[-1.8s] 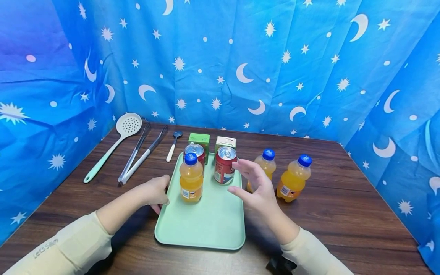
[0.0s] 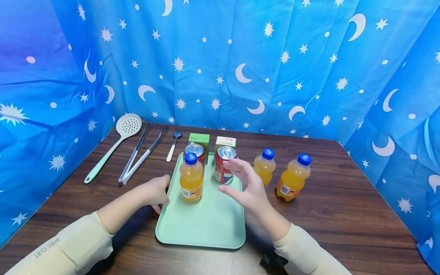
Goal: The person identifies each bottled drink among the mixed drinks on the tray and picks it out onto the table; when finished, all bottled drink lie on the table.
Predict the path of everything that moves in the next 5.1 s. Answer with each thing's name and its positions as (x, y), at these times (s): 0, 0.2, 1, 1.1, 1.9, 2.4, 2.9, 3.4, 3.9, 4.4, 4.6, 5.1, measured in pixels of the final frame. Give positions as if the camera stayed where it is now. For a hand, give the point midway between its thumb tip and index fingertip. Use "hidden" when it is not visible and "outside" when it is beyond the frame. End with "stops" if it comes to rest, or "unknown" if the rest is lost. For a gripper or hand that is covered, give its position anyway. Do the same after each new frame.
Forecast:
right hand: (228, 173) (227, 173) (224, 173) (224, 173) (222, 170) (219, 167) (216, 165) (212, 165) (208, 163) (205, 162) stops

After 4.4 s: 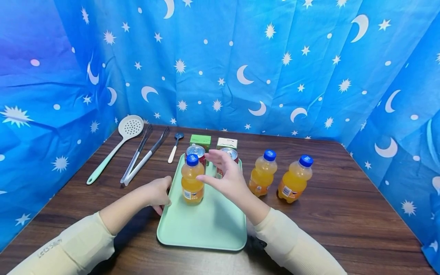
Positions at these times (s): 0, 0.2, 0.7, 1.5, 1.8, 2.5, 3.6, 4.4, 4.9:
right hand: (207, 163) (206, 163) (206, 161) (200, 163) (198, 164) (196, 166) (195, 171) stops

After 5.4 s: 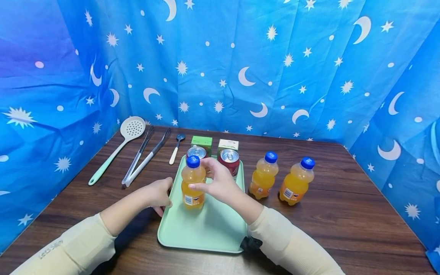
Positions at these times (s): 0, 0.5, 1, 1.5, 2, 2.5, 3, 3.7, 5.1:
orange soda bottle with blue cap: (194, 184) (195, 185) (198, 185) (200, 187) (201, 188) (203, 188) (205, 189) (207, 190) (215, 193)
right hand: (196, 172) (198, 172) (200, 173) (203, 174) (204, 175) (206, 176) (209, 177) (210, 178) (218, 182)

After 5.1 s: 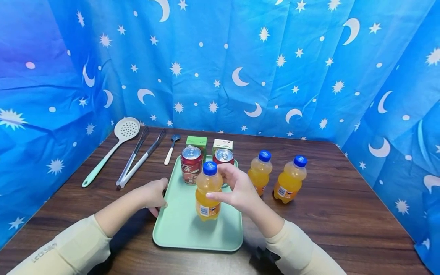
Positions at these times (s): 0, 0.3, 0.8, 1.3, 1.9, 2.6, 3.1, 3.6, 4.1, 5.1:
orange soda bottle with blue cap: (209, 192) (211, 192) (213, 191) (216, 192) (224, 192) (231, 192) (237, 192) (242, 193) (247, 194) (259, 198)
right hand: (212, 180) (214, 181) (217, 180) (221, 181) (228, 181) (236, 181) (242, 182) (246, 181) (253, 182) (266, 187)

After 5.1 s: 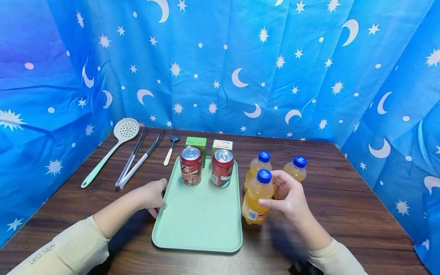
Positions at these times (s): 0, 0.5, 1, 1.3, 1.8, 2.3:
orange soda bottle with blue cap: (258, 199) (260, 202) (262, 204) (262, 206) stops
right hand: (265, 188) (267, 191) (269, 194) stops

